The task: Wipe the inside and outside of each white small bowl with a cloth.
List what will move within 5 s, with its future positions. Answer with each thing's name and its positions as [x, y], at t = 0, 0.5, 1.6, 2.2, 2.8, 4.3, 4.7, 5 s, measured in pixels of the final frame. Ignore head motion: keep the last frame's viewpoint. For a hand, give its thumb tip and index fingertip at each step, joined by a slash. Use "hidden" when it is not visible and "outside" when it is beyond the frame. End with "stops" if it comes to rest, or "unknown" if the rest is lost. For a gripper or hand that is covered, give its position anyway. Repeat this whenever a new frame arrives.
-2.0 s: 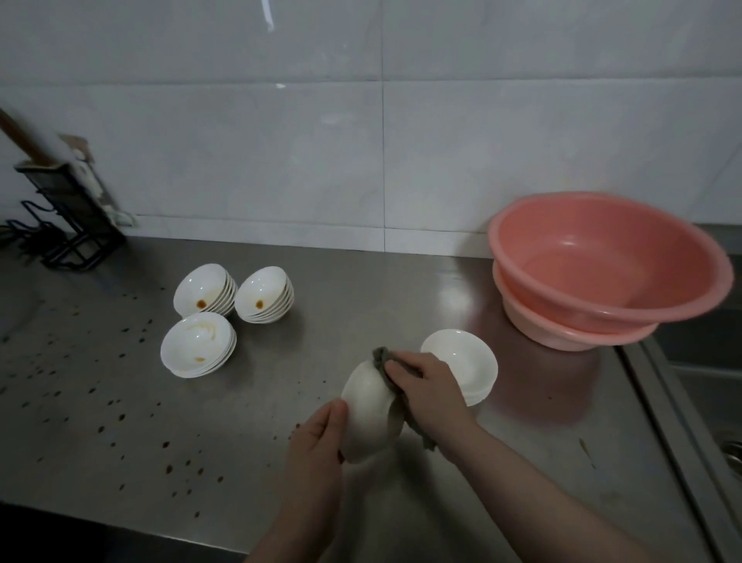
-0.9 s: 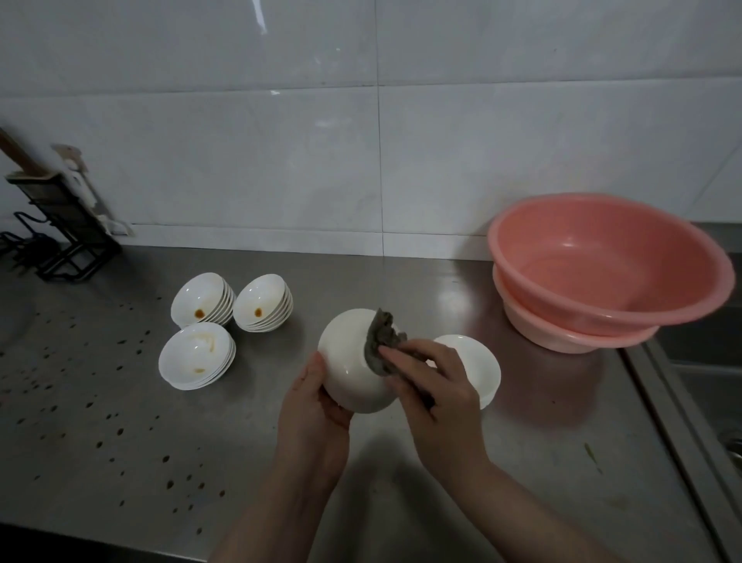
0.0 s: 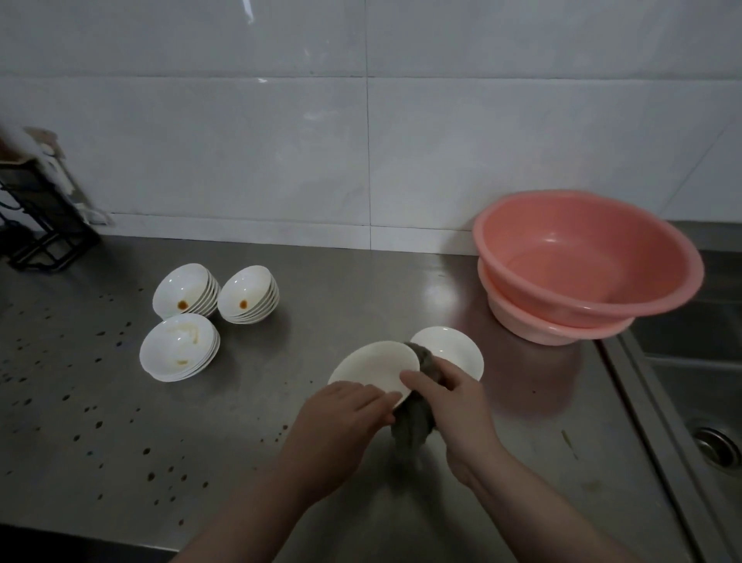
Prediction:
gray cloth: [415, 406] [474, 404] [364, 370] [229, 363] [330, 357] [358, 481] [374, 440] [379, 435]
small white bowl: [373, 374] [423, 387] [447, 356] stops
small white bowl: [177, 345] [177, 345] [177, 345] [180, 344] [267, 372] [361, 465] [365, 459] [373, 459]
left hand: [389, 419]/[400, 406] [386, 390]/[391, 379] [301, 379]/[305, 360] [154, 360]/[142, 353] [233, 388]/[224, 370] [332, 473]/[344, 466] [336, 469]/[340, 451] [345, 449]/[347, 445]
right hand: [403, 372]/[403, 366] [457, 394]/[457, 386] [356, 390]/[356, 361] [224, 379]/[218, 354] [327, 362]/[328, 342] [372, 471]/[355, 460] [383, 447]/[379, 436] [389, 440]/[376, 422]

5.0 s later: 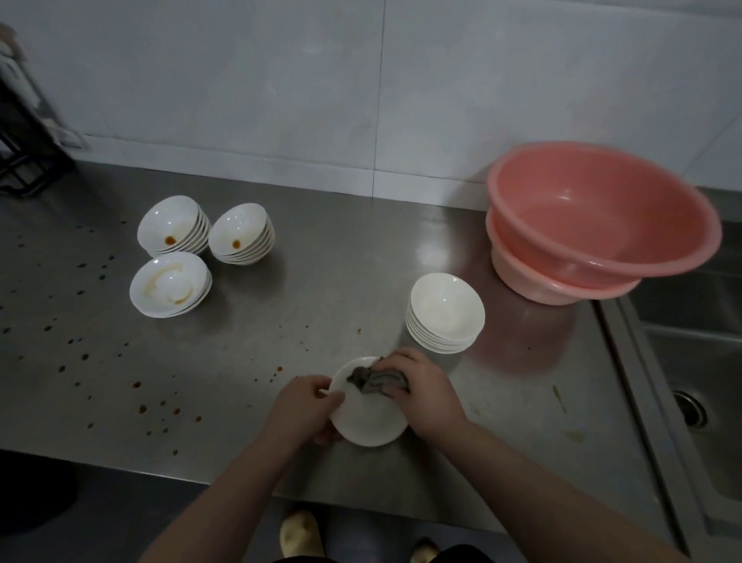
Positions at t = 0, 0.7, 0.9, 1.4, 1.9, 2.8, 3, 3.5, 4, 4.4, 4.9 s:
gray cloth: [376, 380] [398, 334] [401, 337] [348, 311] [257, 302] [362, 378] [362, 393] [344, 391] [366, 376] [396, 333] [393, 325]
small white bowl: [369, 402] [359, 317] [370, 302] [372, 303] [372, 303] [372, 303] [372, 303] [372, 303] [372, 303] [372, 303] hidden
small white bowl: [169, 283] [169, 283] [169, 283] [169, 283] [174, 284] [349, 399] [353, 408] [351, 408] [347, 399] [348, 315] [367, 306]
left hand: [341, 391]/[343, 388] [337, 334]/[333, 331] [355, 308]/[349, 314] [288, 300]/[279, 293] [145, 292]/[134, 294] [321, 391]/[323, 375] [326, 403]/[332, 381] [320, 400]/[331, 381] [317, 394]/[327, 374] [317, 319]/[319, 303] [346, 307]/[340, 297]
right hand: [386, 385]/[373, 368] [393, 345]/[397, 322] [393, 349]/[400, 325] [343, 322]/[346, 303] [258, 314]/[252, 292] [362, 390]/[363, 369] [373, 410]/[366, 387] [370, 408]/[363, 391] [371, 384]/[365, 370] [390, 338]/[397, 324] [388, 333]/[395, 319]

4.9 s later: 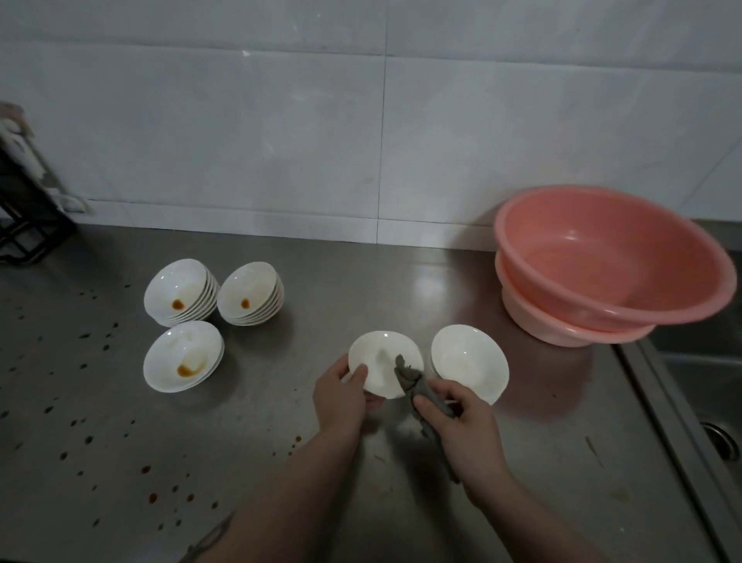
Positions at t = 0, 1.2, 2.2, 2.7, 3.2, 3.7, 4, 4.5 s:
gray cloth: [420, 391] [270, 382] [274, 394] [255, 379] [260, 379] [323, 373] [392, 424] [355, 459]
small white bowl: [183, 355] [181, 353] [197, 357] [209, 360] [211, 361] [235, 367] [361, 472] [372, 476]
left hand: [364, 367]/[356, 355] [169, 372]/[147, 381] [164, 373]/[158, 363] [177, 372]/[166, 363] [175, 367]/[170, 364] [199, 382]/[192, 370] [327, 464]/[322, 465] [344, 474]/[356, 476]
right hand: [415, 400]/[422, 385] [269, 392]/[266, 377] [271, 401]/[270, 388] [255, 386]/[251, 372] [260, 386]/[258, 372] [320, 378]/[320, 364] [389, 438]/[387, 413] [362, 473]/[355, 453]

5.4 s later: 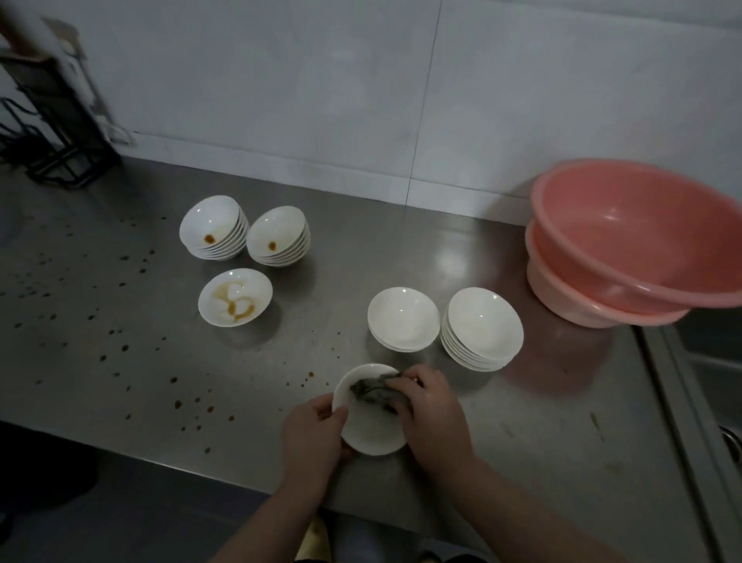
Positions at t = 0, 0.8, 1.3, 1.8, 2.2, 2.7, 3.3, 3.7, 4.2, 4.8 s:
gray cloth: [378, 391] [436, 329] [381, 318] [319, 313] [382, 343] [394, 394] [364, 407] [380, 397] [448, 343] [446, 334]
small white bowl: [374, 409] [400, 314] [401, 311] [401, 311] [401, 311] [401, 311] [401, 311] [401, 311] [401, 311] hidden
small white bowl: [235, 297] [235, 297] [235, 297] [244, 300] [357, 380] [387, 422] [382, 415] [378, 414] [386, 345] [402, 317]
left hand: [344, 406]/[352, 398] [379, 316]/[371, 311] [313, 306]/[307, 315] [212, 314]/[217, 311] [317, 379]/[326, 374] [353, 425]/[368, 428] [350, 425]/[365, 439] [344, 424]/[362, 431] [348, 353]/[356, 349] [373, 314]/[375, 311]
right hand: [389, 404]/[384, 389] [433, 340]/[439, 324] [378, 330]/[381, 315] [320, 325]/[316, 310] [383, 350]/[380, 336] [403, 415]/[402, 399] [374, 419]/[367, 405] [398, 401]/[394, 394] [443, 339]/[444, 331] [442, 333]/[445, 324]

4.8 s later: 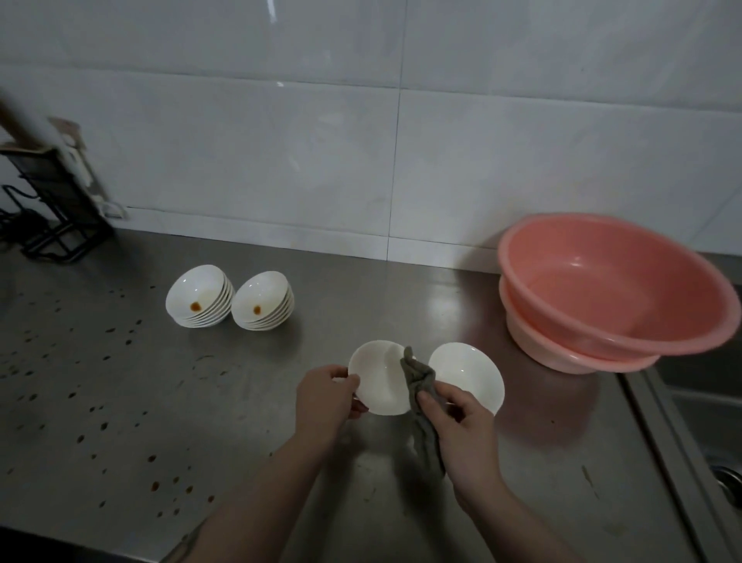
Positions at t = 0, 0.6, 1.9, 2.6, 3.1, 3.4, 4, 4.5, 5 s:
gray cloth: [423, 397] [389, 408] [300, 372] [304, 374] [369, 390] [393, 461] [351, 497] [304, 428] [328, 374]
small white bowl: [260, 297] [260, 297] [262, 297] [255, 296] [312, 391] [352, 480] [342, 486] [303, 441] [315, 354]
left hand: [353, 377]/[356, 374] [334, 399]/[325, 404] [250, 312]/[245, 317] [223, 302]/[226, 298] [278, 389]/[274, 375] [320, 478]/[318, 465] [309, 485]/[322, 484] [274, 447]/[280, 443] [288, 360]/[288, 358]
right hand: [420, 396]/[421, 387] [391, 404]/[393, 399] [299, 374]/[300, 365] [304, 376]/[305, 367] [373, 392]/[373, 380] [388, 470]/[387, 450] [367, 498]/[358, 485] [321, 432]/[312, 412] [326, 385]/[329, 367]

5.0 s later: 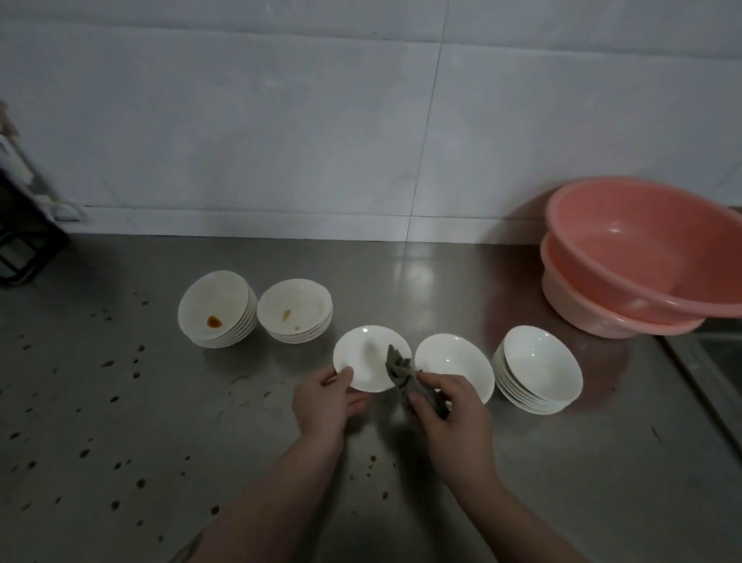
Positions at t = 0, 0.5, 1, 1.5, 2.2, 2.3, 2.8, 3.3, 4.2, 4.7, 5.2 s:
gray cloth: [413, 383] [367, 366] [353, 358] [459, 446] [442, 489] [426, 479] [435, 470] [433, 406] [374, 359] [347, 355] [351, 362]
small white bowl: [294, 306] [294, 306] [285, 302] [426, 483] [446, 514] [445, 514] [435, 508] [363, 379] [373, 341] stops
left hand: [349, 371]/[343, 367] [290, 333]/[284, 345] [274, 315]/[274, 322] [395, 495]/[380, 498] [408, 516]/[424, 499] [413, 519]/[433, 503] [405, 511]/[410, 491] [342, 400]/[324, 384] [298, 328]/[284, 337] [291, 323]/[276, 331] [277, 320]/[271, 317]
right hand: [412, 396]/[413, 376] [364, 376]/[365, 360] [352, 368]/[351, 351] [450, 448]/[452, 430] [468, 519]/[457, 509] [446, 499]/[437, 492] [454, 482]/[443, 470] [427, 407]/[431, 394] [373, 372]/[374, 356] [347, 368]/[346, 352] [352, 374]/[350, 358]

